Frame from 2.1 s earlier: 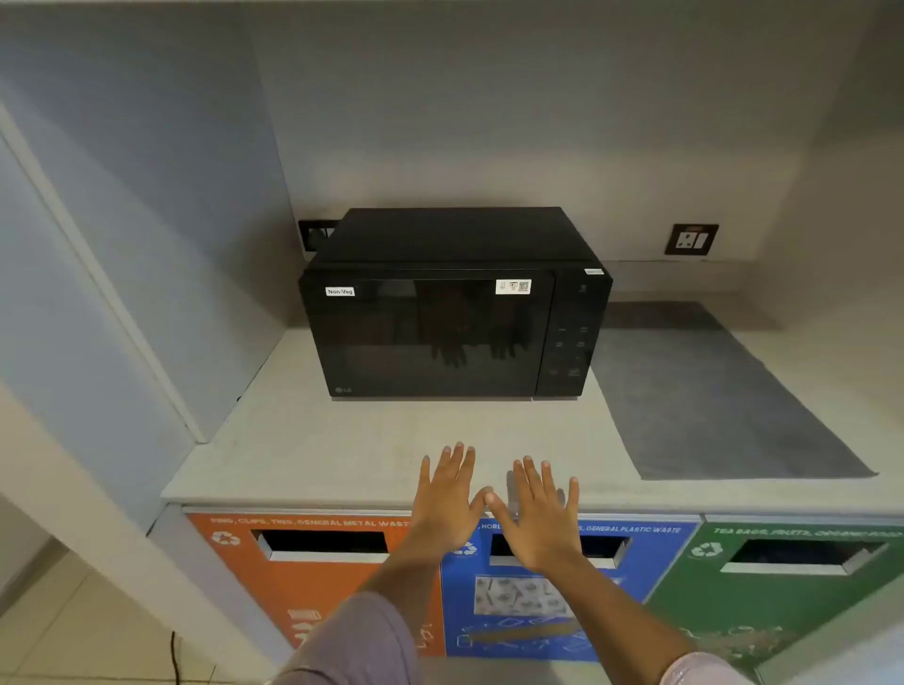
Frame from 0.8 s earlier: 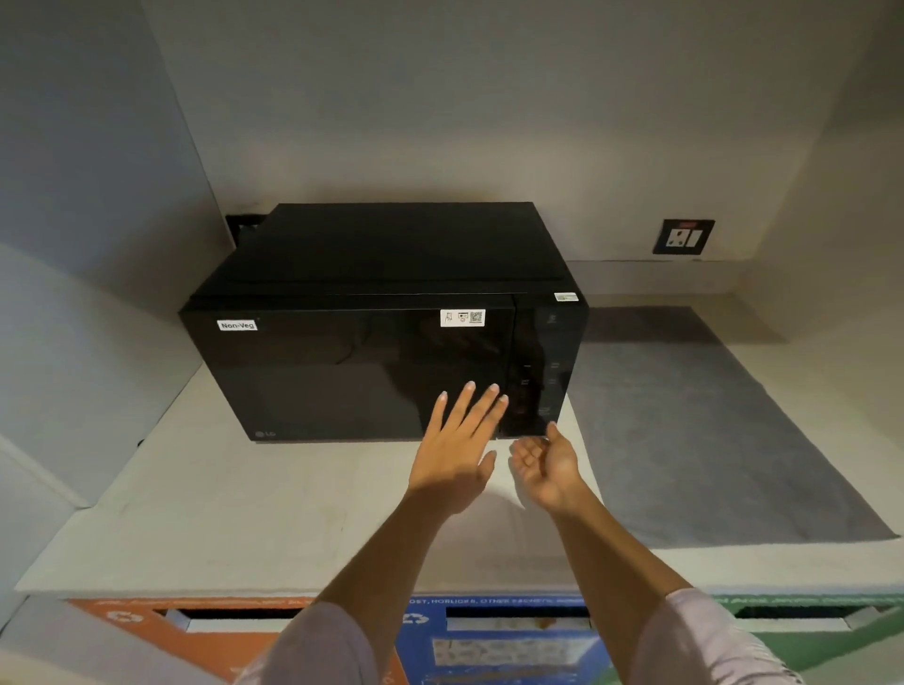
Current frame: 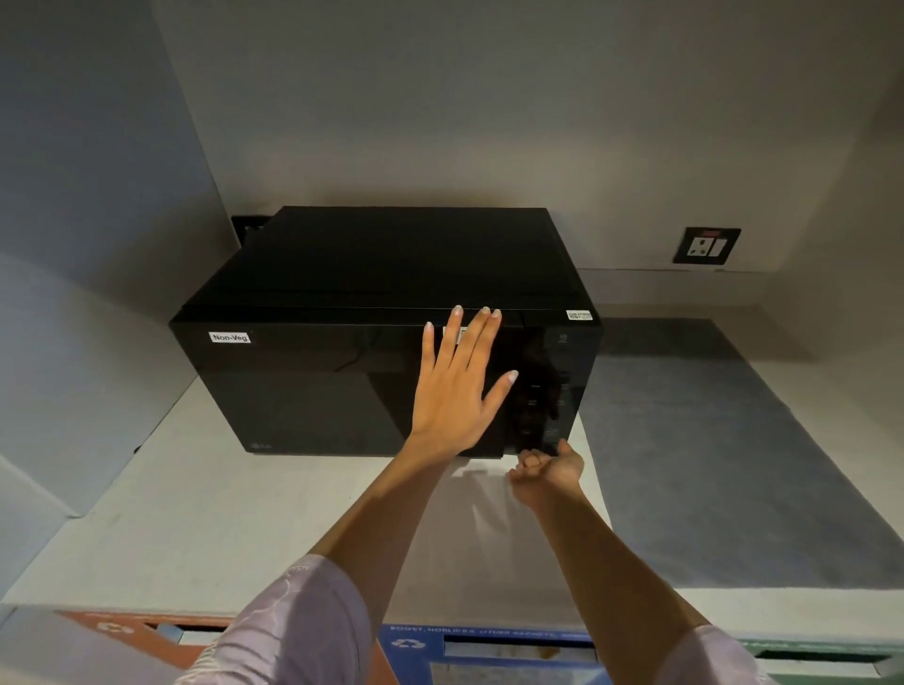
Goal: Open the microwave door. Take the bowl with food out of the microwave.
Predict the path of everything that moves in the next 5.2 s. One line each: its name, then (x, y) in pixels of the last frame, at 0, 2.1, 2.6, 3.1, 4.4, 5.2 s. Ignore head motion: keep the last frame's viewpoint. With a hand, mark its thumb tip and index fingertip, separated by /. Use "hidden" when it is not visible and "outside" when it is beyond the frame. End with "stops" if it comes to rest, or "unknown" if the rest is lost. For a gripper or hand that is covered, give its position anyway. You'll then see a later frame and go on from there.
black microwave door: (356, 388) (91, 590) (85, 566) (80, 545) stops
glass bowl of orange food: hidden (332, 364) (332, 364) (332, 364) (374, 344) (376, 365)
left hand: (511, 369)/(491, 314) (158, 611)/(124, 482) (161, 552)/(70, 456) (292, 470)/(271, 420) (383, 356)/(342, 326) (390, 386)/(362, 354)
right hand: (555, 443)/(528, 445) outside unknown

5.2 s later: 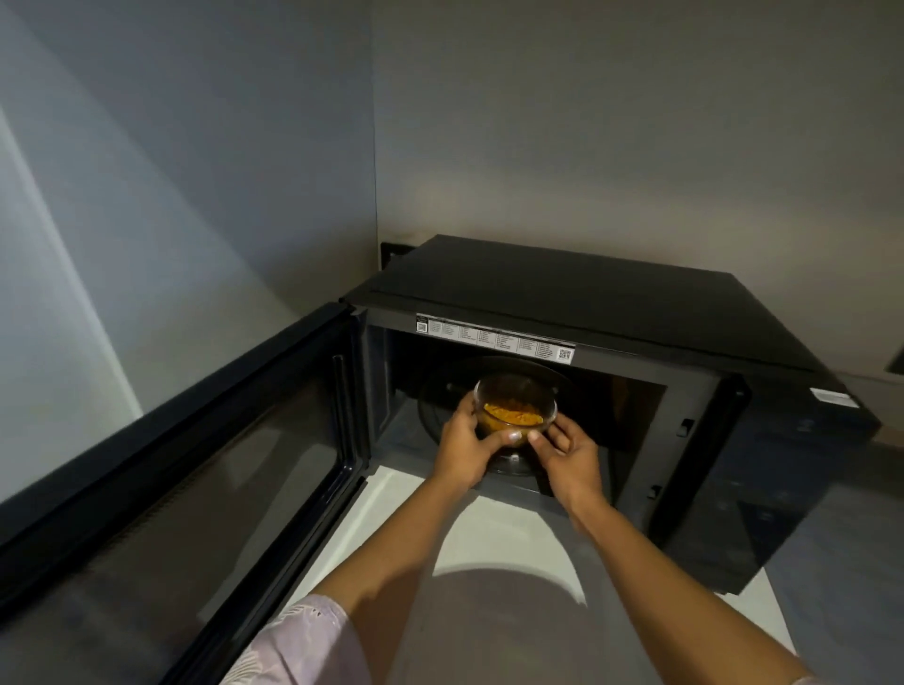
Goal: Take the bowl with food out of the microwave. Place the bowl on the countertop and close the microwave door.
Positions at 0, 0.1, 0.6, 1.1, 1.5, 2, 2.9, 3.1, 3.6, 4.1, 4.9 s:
black microwave door: (191, 511) (191, 511) (191, 511) (191, 511) (191, 511) (191, 511) (191, 511) (191, 511) (191, 511) (191, 511) (176, 573)
glass bowl of orange food: (514, 408) (517, 416) (535, 453) (599, 507) (758, 642) outside outside outside stops
left hand: (519, 438)/(490, 394) (519, 450)/(493, 400) (535, 499)/(505, 429) (599, 574)/(554, 469) outside/(703, 572) outside outside outside outside (760, 491)/(727, 381) (283, 431)/(196, 338)
right hand: (530, 438)/(543, 413) (532, 449)/(545, 421) (555, 492)/(578, 453) (622, 564)/(660, 514) outside/(809, 662) outside outside outside outside (785, 468)/(793, 394) (648, 406)/(675, 339)

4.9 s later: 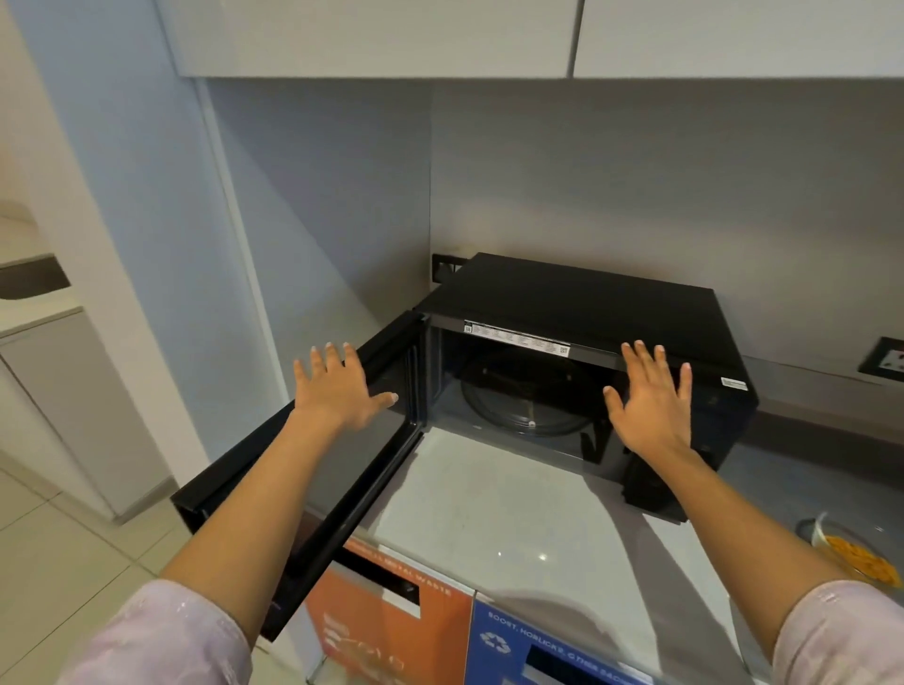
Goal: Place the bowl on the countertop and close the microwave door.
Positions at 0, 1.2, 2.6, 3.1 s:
black microwave door: (322, 473) (511, 449) (520, 394) (520, 394)
left hand: (395, 390)/(345, 338) (492, 391)/(470, 350) (591, 415)/(588, 338) (595, 420)/(590, 338)
right hand: (611, 386)/(632, 344) (514, 427)/(508, 370) (587, 414)/(607, 349) (584, 412)/(608, 346)

